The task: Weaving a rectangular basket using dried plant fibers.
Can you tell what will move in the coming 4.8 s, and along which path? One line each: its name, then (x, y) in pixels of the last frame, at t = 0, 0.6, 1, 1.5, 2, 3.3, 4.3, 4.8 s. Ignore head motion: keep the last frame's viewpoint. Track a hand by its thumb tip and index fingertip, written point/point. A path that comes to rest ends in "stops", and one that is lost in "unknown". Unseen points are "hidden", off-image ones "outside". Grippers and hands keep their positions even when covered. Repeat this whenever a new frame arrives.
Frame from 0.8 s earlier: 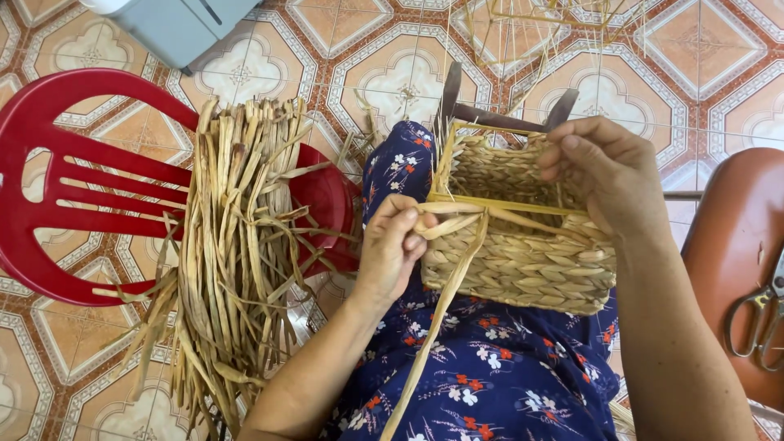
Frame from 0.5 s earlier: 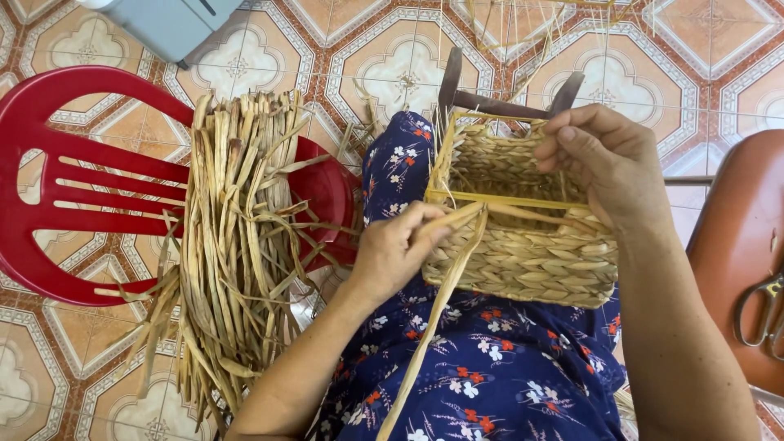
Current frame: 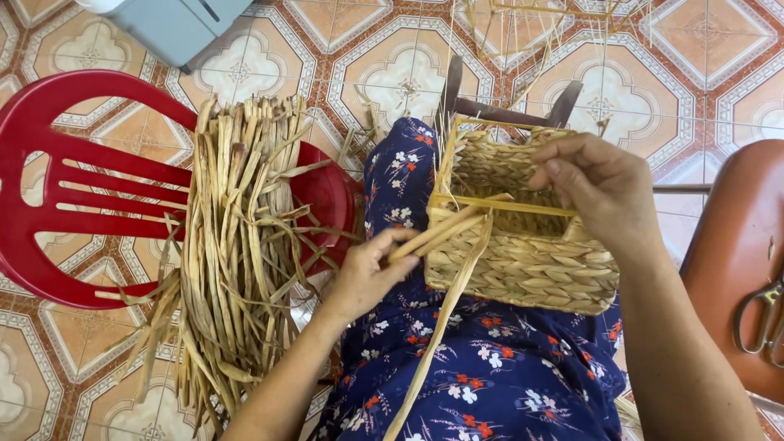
dried fiber strand: (423, 239) (396, 254) (428, 193) (391, 201) (376, 203) (477, 249) (462, 204) (419, 188)
long dried fiber strand: (439, 328) (354, 291) (370, 313) (381, 314) (342, 299) (400, 258) stops
left hand: (405, 249)/(405, 235) (348, 221)/(372, 219) (470, 218)/(468, 200) (421, 211)/(413, 211) (428, 224)/(431, 215) (443, 196)/(456, 188) (403, 186)/(407, 185) (384, 182)/(389, 177)
right hand: (552, 166)/(539, 156) (481, 221)/(477, 204) (488, 199)/(488, 187) (467, 207)/(472, 195) (472, 213)/(473, 190) (468, 219)/(456, 190) (608, 187)/(596, 184) (583, 192)/(574, 177)

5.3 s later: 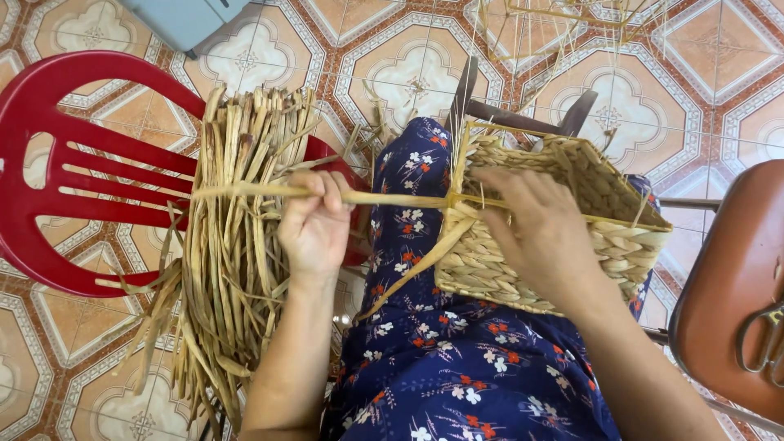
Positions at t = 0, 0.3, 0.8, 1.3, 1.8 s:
dried fiber strand: (325, 194) (358, 183) (354, 210) (383, 217) hidden
long dried fiber strand: (414, 269) (414, 269) (414, 269) (438, 246) (439, 202)
left hand: (310, 184)/(313, 188) (382, 229)/(385, 229) (436, 203)/(435, 197) (452, 257)/(427, 242) (438, 206)/(429, 200)
right hand: (489, 210)/(486, 170) (468, 205)/(456, 166) (473, 211)/(462, 166) (474, 208)/(450, 169) (458, 207)/(447, 180)

